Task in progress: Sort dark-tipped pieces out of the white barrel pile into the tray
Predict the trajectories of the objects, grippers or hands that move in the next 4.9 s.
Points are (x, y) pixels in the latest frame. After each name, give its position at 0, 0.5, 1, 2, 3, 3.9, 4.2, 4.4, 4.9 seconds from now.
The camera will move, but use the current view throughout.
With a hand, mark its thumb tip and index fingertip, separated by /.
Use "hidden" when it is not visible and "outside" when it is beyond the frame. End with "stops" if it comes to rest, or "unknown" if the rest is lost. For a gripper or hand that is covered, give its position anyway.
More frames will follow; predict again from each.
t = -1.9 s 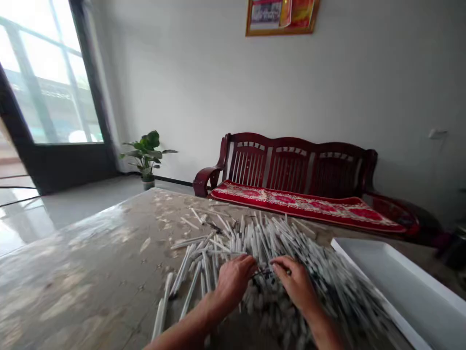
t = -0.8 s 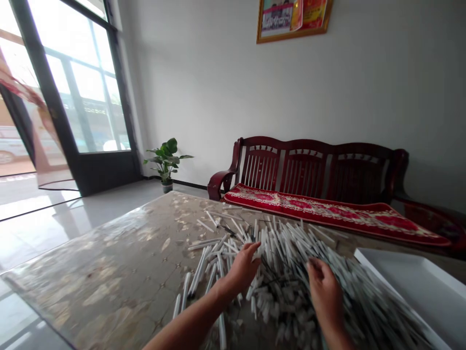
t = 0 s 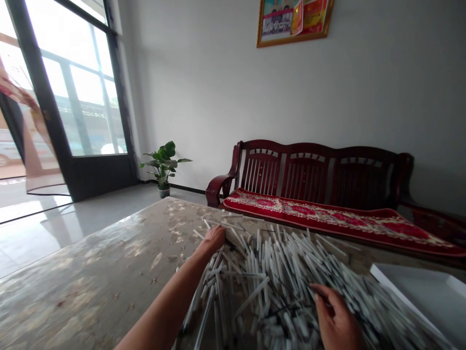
bunch of white pen barrels: (202, 299) (202, 299) (202, 299) (202, 299) (218, 284) (220, 269) (221, 274) (221, 276) (211, 274)
white pen barrel: (252, 297) (252, 297) (252, 297) (252, 297) (252, 297) (256, 293) (268, 287) (261, 285) (256, 282)
left hand: (228, 236)/(229, 234) (223, 239)/(221, 237) (225, 238)/(221, 239) (173, 280)/(169, 264) outside/(228, 293) (229, 309)/(232, 272) (215, 260)/(220, 253) (219, 264)/(223, 263) (251, 286)/(257, 270)
right hand: (318, 295)/(313, 288) (316, 295)/(311, 289) (318, 295)/(312, 288) (308, 298)/(300, 292) (295, 311)/(283, 295) (280, 284)/(272, 282) (294, 276)/(288, 273) (282, 277)/(279, 275) (277, 282)/(275, 285)

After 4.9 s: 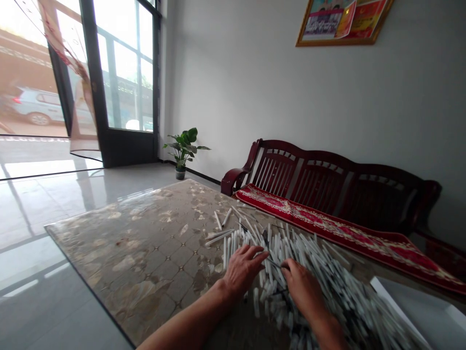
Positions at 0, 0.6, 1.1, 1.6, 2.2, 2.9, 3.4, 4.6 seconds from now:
white pen barrel: (271, 262) (279, 264) (285, 262) (283, 262) (282, 262) (282, 261) stops
left hand: (262, 266)/(269, 254) (261, 266)/(262, 267) (277, 252)/(273, 255) (280, 258)/(275, 259) (279, 259)/(275, 259) (280, 259)/(274, 259) (281, 259)/(275, 259) (276, 252)/(270, 258)
right hand: (284, 269)/(281, 271) (295, 274)/(288, 276) (291, 270)/(288, 284) (290, 271)/(287, 277) (295, 268)/(288, 274) (295, 267)/(289, 267) (293, 267)/(288, 276) (298, 278)/(295, 276)

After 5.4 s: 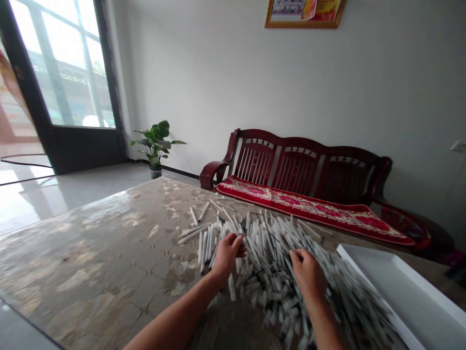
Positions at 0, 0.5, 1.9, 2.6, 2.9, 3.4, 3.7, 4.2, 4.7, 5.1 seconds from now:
left hand: (246, 235)/(243, 239) (236, 235)/(241, 235) (249, 240)/(242, 245) (248, 241)/(242, 244) (249, 241)/(243, 244) (251, 244)/(245, 246) (250, 243)/(244, 245) (251, 244)/(245, 246) (248, 242)/(244, 245) (247, 240)/(241, 243)
right hand: (294, 251)/(292, 254) (256, 263)/(251, 254) (266, 252)/(262, 269) (268, 250)/(263, 263) (267, 251)/(264, 254) (267, 251)/(264, 262) (268, 250)/(264, 253) (268, 250)/(263, 261) (266, 255)/(264, 251) (267, 255)/(262, 256)

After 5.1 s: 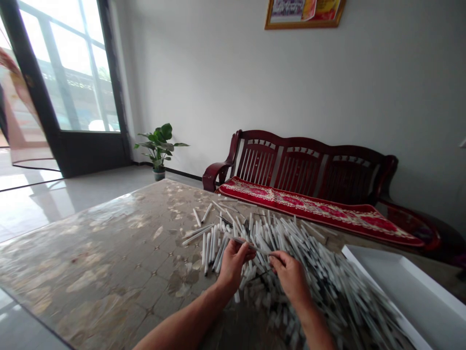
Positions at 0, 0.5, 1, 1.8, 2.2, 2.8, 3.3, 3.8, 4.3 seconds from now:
white pen barrel: (251, 246) (252, 246) (243, 234) (255, 250) hidden hidden hidden hidden hidden
thin dark pen refill: (270, 255) (273, 255) (286, 248) (274, 246) (274, 246) (274, 246) (274, 246) hidden hidden
white pen barrel: hidden hidden hidden hidden (263, 261) (227, 255) (228, 254) (241, 243) hidden
left hand: (250, 242)/(245, 244) (252, 242)/(247, 244) (250, 242)/(252, 248) (260, 255)/(263, 250) (265, 269)/(269, 256) (225, 253)/(228, 257) (225, 257)/(228, 249) (230, 249)/(236, 244) (257, 265)/(260, 261)
right hand: (270, 256)/(266, 257) (274, 256)/(270, 257) (296, 249)/(293, 248) (278, 254)/(280, 264) (273, 258)/(273, 268) (301, 252)/(298, 247) (289, 254)/(283, 250) (281, 253)/(276, 249) (278, 249)/(278, 260)

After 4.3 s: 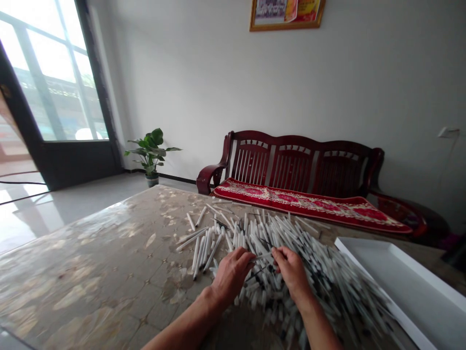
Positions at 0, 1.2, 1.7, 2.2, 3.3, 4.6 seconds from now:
white pen barrel: (261, 256) (259, 254) (259, 252) (260, 253) (258, 255) (247, 245)
thin dark pen refill: hidden hidden hidden hidden (271, 260) (276, 248)
left hand: (252, 264)/(254, 261) (251, 258)/(253, 256) (249, 257)/(252, 255) (251, 258)/(253, 256) (251, 261)/(255, 260) (240, 251)/(246, 246)
right hand: (271, 247)/(272, 257) (272, 249)/(272, 254) (272, 249)/(270, 246) (274, 246)/(272, 253) (274, 267)/(269, 263) (287, 243)/(287, 243)

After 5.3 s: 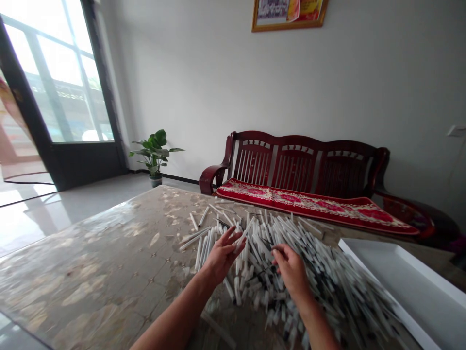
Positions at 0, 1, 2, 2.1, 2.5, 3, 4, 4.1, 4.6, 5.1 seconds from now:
white pen barrel: hidden (250, 258) (243, 255) (235, 249) (227, 239) (218, 233) hidden hidden hidden hidden
left hand: (238, 247)/(236, 228) (246, 242)/(246, 247) (240, 238)/(238, 245) (233, 234)/(231, 242) (236, 237)/(235, 233) (217, 229)/(218, 226) (252, 259)/(252, 257) (251, 257)/(252, 257) stops
right hand: (273, 249)/(271, 250) (252, 257)/(254, 274) (249, 263)/(244, 267) (253, 263)/(250, 269) (273, 257)/(275, 259) (232, 298)/(231, 288) (266, 250)/(271, 264) (266, 250)/(269, 257) (267, 250)/(267, 253) (268, 249)/(268, 249)

